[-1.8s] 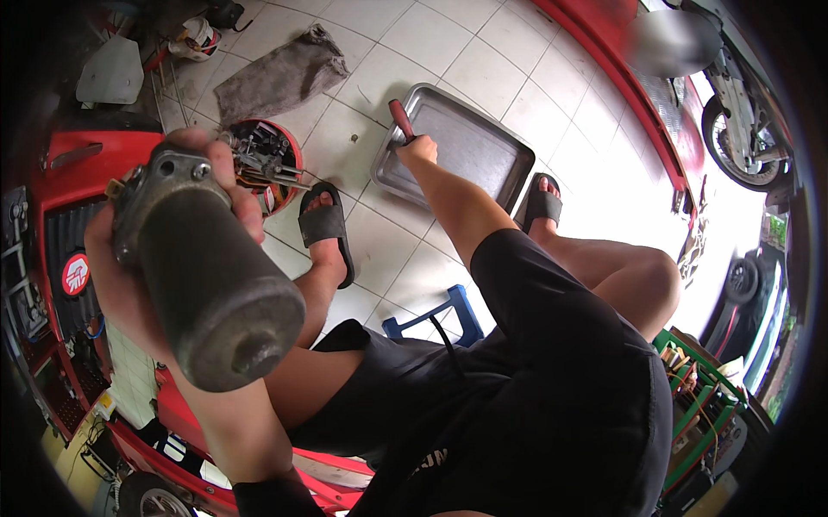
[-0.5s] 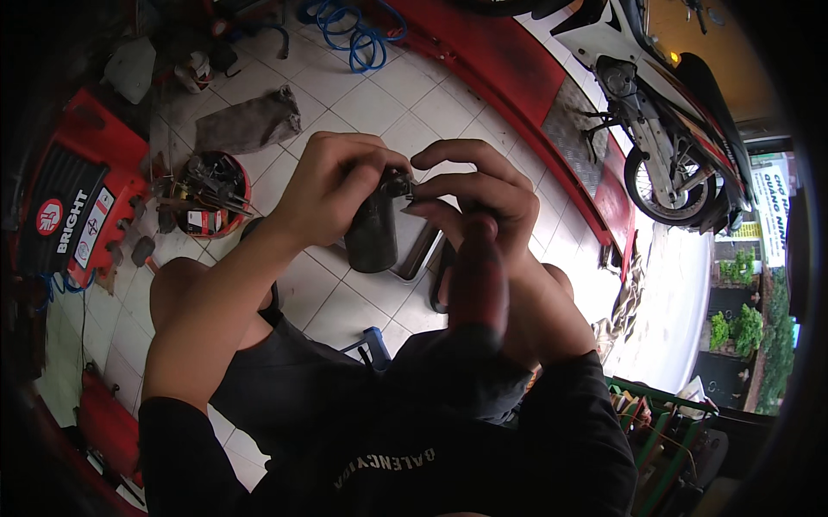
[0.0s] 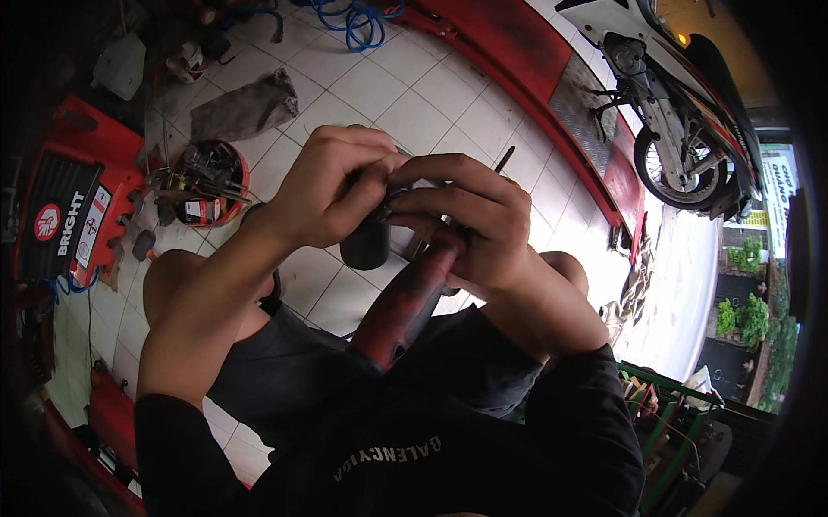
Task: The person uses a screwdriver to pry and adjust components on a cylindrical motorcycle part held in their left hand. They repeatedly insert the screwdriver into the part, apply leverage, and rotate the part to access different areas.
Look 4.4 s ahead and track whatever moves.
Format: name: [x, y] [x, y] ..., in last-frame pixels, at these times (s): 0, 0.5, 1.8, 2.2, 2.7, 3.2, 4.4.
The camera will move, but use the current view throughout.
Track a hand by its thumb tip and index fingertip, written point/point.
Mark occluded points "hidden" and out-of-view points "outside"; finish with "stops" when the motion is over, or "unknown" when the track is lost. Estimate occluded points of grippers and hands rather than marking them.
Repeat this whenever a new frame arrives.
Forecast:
dark cylindrical starter motor: [369, 230] [365, 237] [362, 255] [367, 253] [373, 251] stops
long red-handled screwdriver: [446, 246] [440, 240] [429, 261] [433, 256] [435, 264] [436, 266] [448, 262]
left hand: [390, 172]/[394, 174] [382, 175]/[390, 180] [397, 197]/[411, 192] [382, 183]/[383, 198] [387, 179]/[390, 192] [402, 182]/[413, 186] [411, 180]/[385, 201]
right hand: [400, 220]/[405, 201] [398, 210]/[399, 195] [385, 244]/[403, 211] [384, 239]/[396, 203] [388, 238]/[396, 209] [412, 219]/[418, 205] [407, 234]/[416, 214]

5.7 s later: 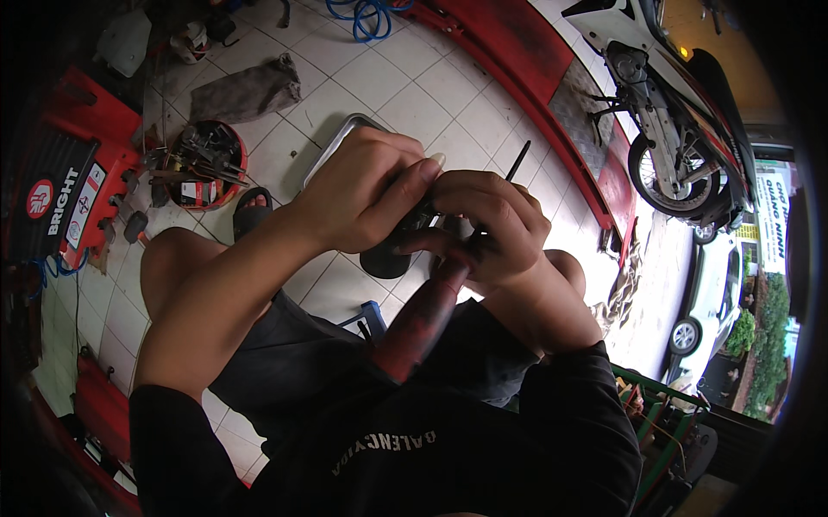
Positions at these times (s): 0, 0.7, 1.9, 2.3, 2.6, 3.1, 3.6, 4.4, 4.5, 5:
dark cylindrical starter motor: [391, 240] [393, 224] [382, 238] [385, 238] [383, 237] [384, 237] [387, 244] [368, 150] [376, 154] [401, 165]
long red-handled screwdriver: [457, 261] [564, 228] [620, 225] [621, 230] [620, 259] [624, 224] [618, 196] [459, 149] [447, 150] [478, 178]
left hand: [438, 169]/[406, 191] [421, 145]/[426, 179] [408, 202]/[419, 199] [414, 194]/[426, 200] [409, 196]/[419, 200] [410, 192]/[415, 198] [412, 199]/[417, 205] [314, 80]/[356, 90] [324, 82]/[359, 89] [351, 117]/[414, 137]
right hand: [413, 227]/[440, 203] [532, 193]/[529, 155] [626, 232]/[615, 210] [621, 240]/[620, 221] [591, 270]/[584, 245] [558, 215]/[558, 202] [522, 208]/[539, 187] [399, 212]/[422, 159] [386, 206]/[409, 153] [406, 225]/[435, 168]

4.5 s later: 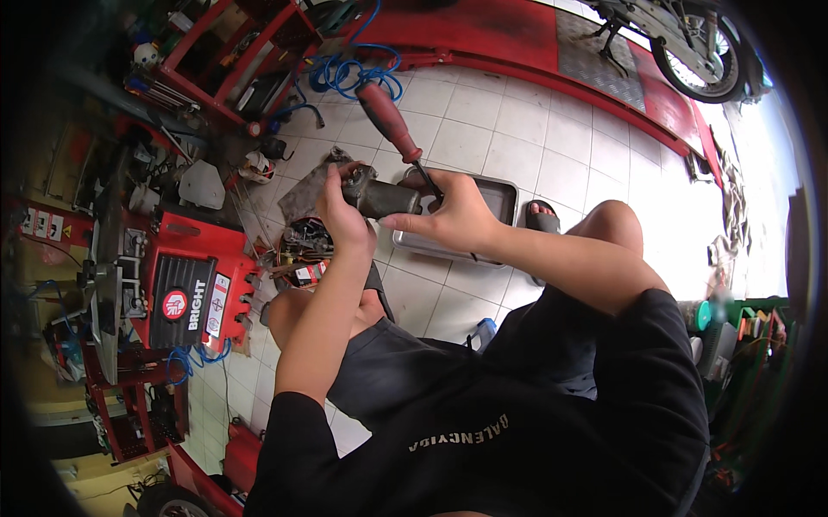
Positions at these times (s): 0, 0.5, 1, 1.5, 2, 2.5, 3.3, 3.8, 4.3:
dark cylindrical starter motor: [382, 196] [390, 196] [381, 204] [365, 200] [350, 192] [348, 192] [349, 191] [381, 205] [399, 203]
long red-handled screwdriver: [420, 169] [449, 176] [489, 108] [512, 86] [499, 158] [495, 190] [497, 188] [460, 120] [398, 129]
left hand: [329, 170]/[355, 161] [342, 184]/[396, 174] [346, 189]/[382, 180] [341, 197]/[368, 177] [331, 191]/[351, 172] [336, 189]/[355, 172] [344, 186]/[350, 173] [364, 189]/[383, 188] [379, 183]/[399, 183]
right hand: [390, 225]/[404, 185] [406, 232]/[419, 185] [475, 134]/[447, 132] [510, 87]/[472, 85] [540, 157]/[479, 164] [518, 202]/[469, 202] [491, 208]/[457, 187] [409, 131]/[415, 87] [463, 124]/outside

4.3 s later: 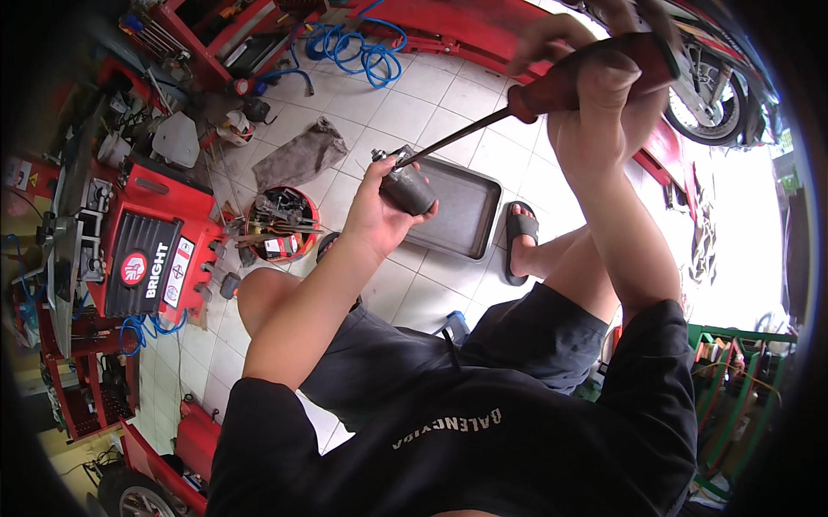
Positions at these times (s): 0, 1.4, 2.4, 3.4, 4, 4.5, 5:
dark cylindrical starter motor: [405, 184] [339, 173] [331, 175] [337, 171] [341, 173] [348, 165] [347, 158]
long red-handled screwdriver: [520, 106] [499, 205] [495, 203] [477, 210] [490, 204] [489, 204] [492, 194]
left hand: [388, 159]/[406, 162] [350, 167]/[335, 154] [333, 159]/[322, 158] [344, 156]/[334, 157] [356, 163]/[336, 156] [370, 161]/[345, 154] [367, 154]/[342, 152]
right hand: [629, 133]/outside [569, 239]/[590, 195] [579, 223]/[591, 189] [546, 260]/[551, 210] [562, 228]/[568, 197] [552, 243]/[560, 186] [561, 235]/[567, 183]

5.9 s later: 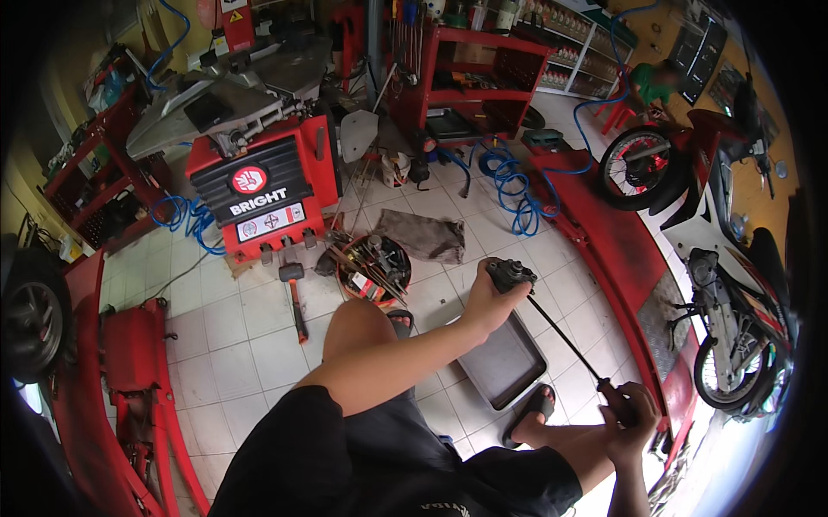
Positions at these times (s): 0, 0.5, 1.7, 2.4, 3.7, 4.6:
dark cylindrical starter motor: [508, 275] [512, 277] [499, 272] [504, 273] [503, 281] [475, 250]
long red-handled screwdriver: [582, 361] [577, 365] [575, 369] [570, 374] [570, 377] [545, 327]
left hand: [528, 285]/[508, 267] [530, 285]/[512, 264] [510, 274]/[497, 254] [514, 283]/[503, 259] [516, 290]/[506, 263] [488, 256]/[473, 243]
right hand: [607, 405]/[622, 390] [593, 421]/[610, 399] [595, 416]/[609, 396] [588, 422]/[604, 404] [597, 422]/[611, 408] [577, 365]/[582, 348]

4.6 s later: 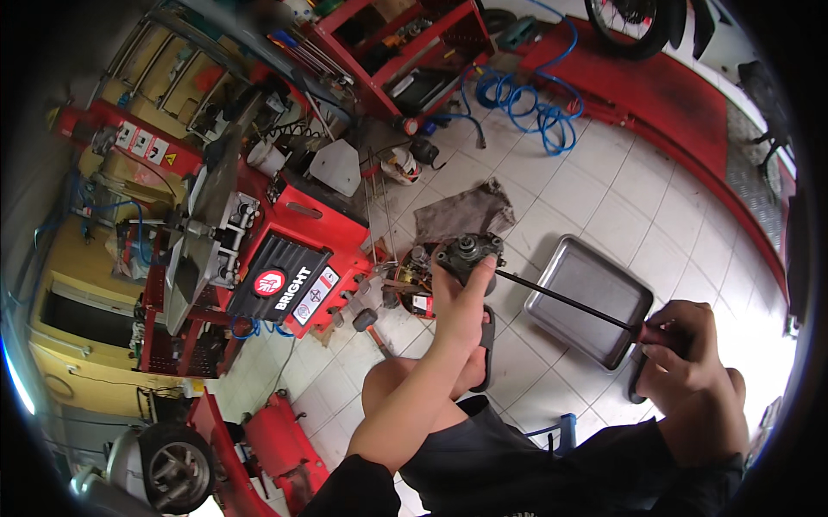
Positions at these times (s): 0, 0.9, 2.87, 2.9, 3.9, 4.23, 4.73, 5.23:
dark cylindrical starter motor: [470, 258] [492, 223] [494, 220] [494, 220] [497, 219] [490, 220] [493, 247] [519, 253]
long red-handled screwdriver: [598, 313] [603, 277] [606, 275] [606, 275] [608, 272] [606, 272] [591, 303] [636, 262]
left hand: [486, 260]/[467, 245] [511, 224]/[488, 214] [511, 219]/[490, 208] [511, 219]/[490, 208] [513, 216]/[493, 207] [499, 216]/[478, 208] [496, 235]/[487, 226] [523, 232]/[528, 221]
right hand: [652, 355]/[657, 324] [656, 309]/[660, 286] [656, 304]/[661, 283] [656, 304]/[662, 283] [656, 307]/[661, 283] [654, 306]/[659, 285] [631, 349]/[634, 327] [648, 319]/[649, 300]

